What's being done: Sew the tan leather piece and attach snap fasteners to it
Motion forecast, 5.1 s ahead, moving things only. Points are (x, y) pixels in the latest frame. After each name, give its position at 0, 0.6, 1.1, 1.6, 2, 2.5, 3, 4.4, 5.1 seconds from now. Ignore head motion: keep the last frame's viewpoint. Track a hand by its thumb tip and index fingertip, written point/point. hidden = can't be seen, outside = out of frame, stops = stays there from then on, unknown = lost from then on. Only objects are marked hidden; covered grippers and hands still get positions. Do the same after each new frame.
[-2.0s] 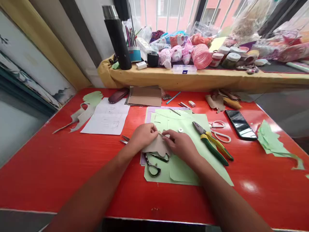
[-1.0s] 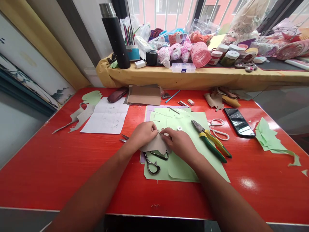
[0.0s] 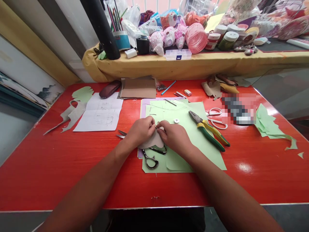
tan scalloped leather piece: (153, 140) (152, 140) (153, 136) (155, 137) (157, 132) (157, 131) (163, 120) (170, 150) (176, 143)
thin metal hole punch: hidden hidden (160, 122) (160, 121) (178, 113) (183, 111) stops
left hand: (153, 125)/(154, 126) (155, 126)/(154, 127) (152, 120)/(151, 122) (155, 124)/(152, 126) (153, 119)/(150, 123) (154, 122)/(150, 124) (156, 109)/(154, 111) (171, 136)/(169, 135) (168, 127)/(167, 129)
right hand: (160, 129)/(158, 128) (158, 126)/(160, 129) (164, 120)/(161, 124) (164, 120)/(161, 122) (182, 111)/(178, 112) (181, 111)/(179, 114) (176, 111)/(171, 122) (169, 139)/(175, 145) (182, 131)/(183, 137)

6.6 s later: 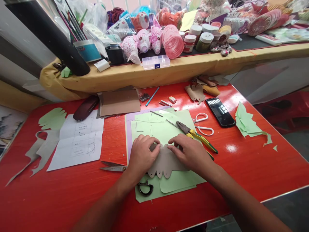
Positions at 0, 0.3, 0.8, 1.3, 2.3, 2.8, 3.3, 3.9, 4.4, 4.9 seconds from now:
right hand: (169, 145)/(169, 144) (163, 145)/(164, 145) (164, 145)/(165, 146) (165, 146)/(165, 147) (164, 145)/(164, 147) (167, 141)/(165, 143) (164, 145)/(166, 147) stops

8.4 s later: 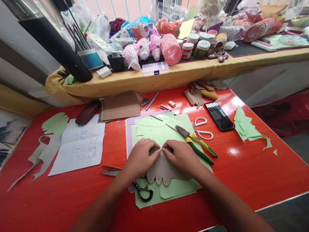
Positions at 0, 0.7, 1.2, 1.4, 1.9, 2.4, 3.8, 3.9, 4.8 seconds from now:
tan scalloped leather piece: (165, 169) (165, 168) (165, 167) (164, 169) (165, 169) (166, 169) (167, 170) (168, 170) (173, 171)
pliers with yellow and green handles: (191, 139) (191, 139) (191, 139) (191, 139) (191, 139) (191, 139) (191, 139) (191, 139) (206, 145)
metal snap setter rod: (156, 118) (160, 118) (159, 139) (154, 152) (159, 150) (160, 150) (162, 152) stops
left hand: (157, 150)/(159, 150) (158, 117)/(158, 118) (155, 145)/(156, 138) (157, 156)/(157, 147) (158, 148)/(163, 150) (160, 149)/(164, 151) (158, 151)/(165, 153) (159, 150)/(165, 154) (159, 152)/(165, 156)
right hand: (165, 149)/(164, 151) (165, 149)/(164, 151) (165, 149)/(164, 151) (165, 149)/(164, 151) (164, 149)/(164, 151) (164, 149)/(164, 151) (163, 149)/(164, 151) (168, 147)/(167, 148) (209, 150)/(200, 147)

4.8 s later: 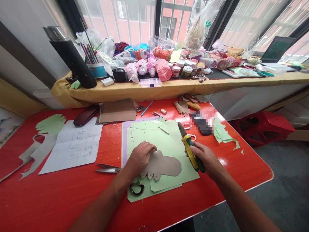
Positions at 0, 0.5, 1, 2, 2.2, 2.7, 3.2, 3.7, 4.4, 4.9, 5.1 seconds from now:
pliers with yellow and green handles: (188, 142) (181, 160) (168, 154) (165, 155) (170, 146) (170, 150) (164, 154) (167, 155) (165, 154) (169, 141) (162, 151)
right hand: (189, 145)/(184, 145) (188, 160)/(177, 165) (168, 165)/(165, 145) (167, 165)/(161, 147) (172, 158)/(168, 136) (171, 160)/(169, 143) (166, 164)/(162, 148) (169, 160)/(166, 144) (167, 163)/(163, 148) (171, 155)/(166, 133) (169, 159)/(165, 140)

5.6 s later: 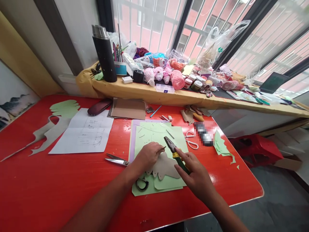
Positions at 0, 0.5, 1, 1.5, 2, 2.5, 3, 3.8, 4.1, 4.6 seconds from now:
tan scalloped leather piece: (165, 167) (163, 167) (166, 167) (166, 166) (165, 166) (166, 166) (165, 167) (166, 164) (166, 164) (157, 155)
pliers with yellow and green handles: (176, 155) (171, 154) (197, 137) (183, 153) (177, 152) (178, 146) (185, 149) (183, 144) (185, 143) (186, 143)
metal snap setter rod: (163, 148) (162, 150) (163, 149) (163, 149) (163, 149) (163, 148) (161, 149) (161, 145) (159, 144) (153, 138)
left hand: (161, 149)/(164, 153) (162, 148)/(165, 152) (162, 149)/(164, 153) (161, 150)/(164, 153) (160, 150)/(164, 154) (161, 149)/(164, 153) (161, 149)/(164, 153) (162, 145)/(163, 148) (161, 145)/(162, 147) (155, 137)/(155, 138)
right hand: (177, 164)/(175, 148) (174, 164)/(170, 148) (189, 149)/(191, 129) (183, 162)/(182, 146) (178, 161)/(176, 146) (182, 156)/(178, 139) (186, 158)/(185, 144) (183, 149)/(184, 140) (182, 147)/(179, 143) (161, 145)/(161, 147)

